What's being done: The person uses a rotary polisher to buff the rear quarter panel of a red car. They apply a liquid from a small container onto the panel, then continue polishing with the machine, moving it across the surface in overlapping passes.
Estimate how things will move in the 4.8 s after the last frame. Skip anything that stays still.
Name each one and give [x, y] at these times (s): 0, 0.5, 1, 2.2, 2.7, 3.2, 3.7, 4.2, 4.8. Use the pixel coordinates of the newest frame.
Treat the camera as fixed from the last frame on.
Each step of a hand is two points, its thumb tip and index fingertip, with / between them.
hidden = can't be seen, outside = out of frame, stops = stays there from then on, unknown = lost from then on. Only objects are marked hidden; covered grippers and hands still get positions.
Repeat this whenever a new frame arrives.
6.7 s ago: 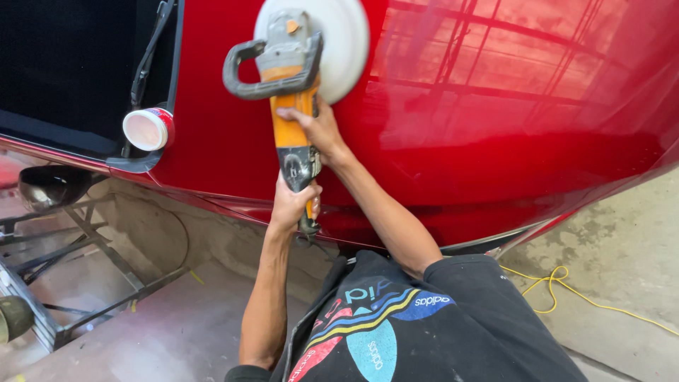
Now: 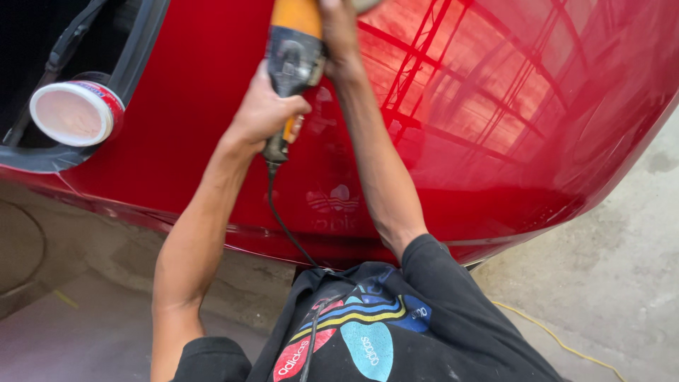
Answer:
orange rotary polisher with white pad: [297, 19] [279, 94] [316, 126] [324, 61] [260, 12] [319, 122] [259, 30] outside outside
left hand: [307, 105]/[291, 68] [298, 112]/[290, 103] [324, 146]/[318, 140] [330, 108]/[316, 75] [280, 105]/[273, 96] [333, 225]/[326, 219] [282, 158]/[272, 147] [304, 123]/[301, 118] [295, 108]/[291, 99]

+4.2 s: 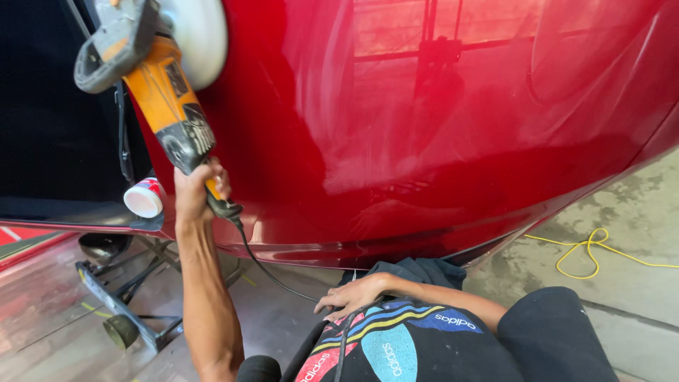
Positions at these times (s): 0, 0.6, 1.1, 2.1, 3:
orange rotary polisher with white pad: [157, 76] [150, 80] [142, 105] [189, 202] [248, 222]
left hand: [215, 169]/[210, 166] [208, 159]/[202, 154] [207, 169]/[202, 164] [237, 227]/[230, 222] [291, 277]/[277, 259]
right hand: [331, 321]/[318, 313] [329, 312]/[321, 303] [325, 315]/[320, 306] [338, 341]/[335, 322] [327, 342]/[330, 320]

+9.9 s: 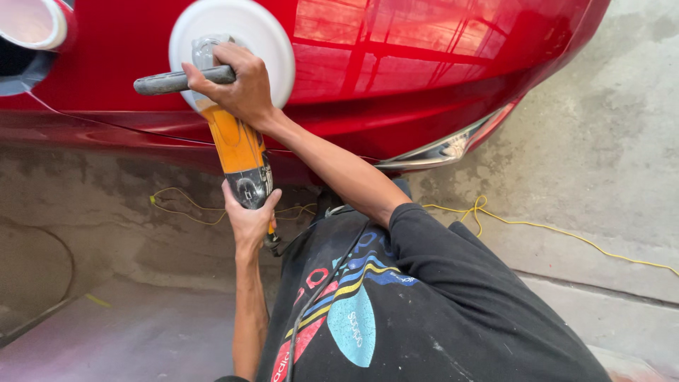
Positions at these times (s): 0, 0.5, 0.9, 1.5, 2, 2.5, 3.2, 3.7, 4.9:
orange rotary polisher with white pad: [230, 119] [349, 148] [294, 145] [404, 132] [522, 114] [535, 104] [564, 90] [535, 105] [565, 48]
left hand: [280, 192]/[247, 174] [353, 223]/[322, 191] [318, 218]/[292, 201] [406, 202]/[383, 179] [515, 183]/[487, 161] [552, 153]/[519, 143] [600, 123]/[557, 132] [573, 131]/[533, 137] [593, 104]/[550, 101]
right hand: [190, 70]/[226, 77] [353, 114]/[373, 125] [280, 104]/[307, 107] [419, 86]/[430, 94] [566, 75]/[555, 87] [553, 56]/[560, 63] [563, 54]/[574, 53] [536, 78]/[550, 69] [574, 3]/[584, 7]

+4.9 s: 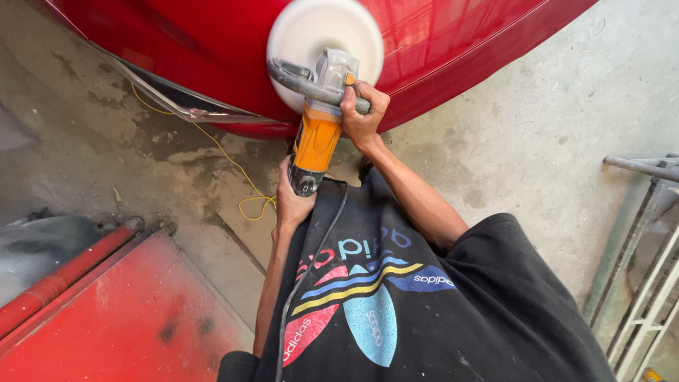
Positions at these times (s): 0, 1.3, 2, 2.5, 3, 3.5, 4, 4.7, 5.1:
orange rotary polisher with white pad: [323, 117] [219, 90] [306, 82] [181, 40] [310, 70] [262, 71] [279, 70] [304, 73] [208, 11]
left hand: [315, 182]/[289, 149] [254, 161]/[219, 132] [305, 152]/[276, 116] [226, 129]/[188, 96] [306, 146]/[277, 107] [278, 146]/[248, 107] [289, 147]/[259, 106] [297, 143]/[271, 106] [248, 113]/[204, 72]
right hand: [342, 84]/[348, 97] [193, 47]/[217, 48] [326, 35]/[335, 53] outside [331, 30]/[341, 47] [268, 25]/[287, 36] [285, 29]/[304, 37] [330, 27]/[340, 47] outside

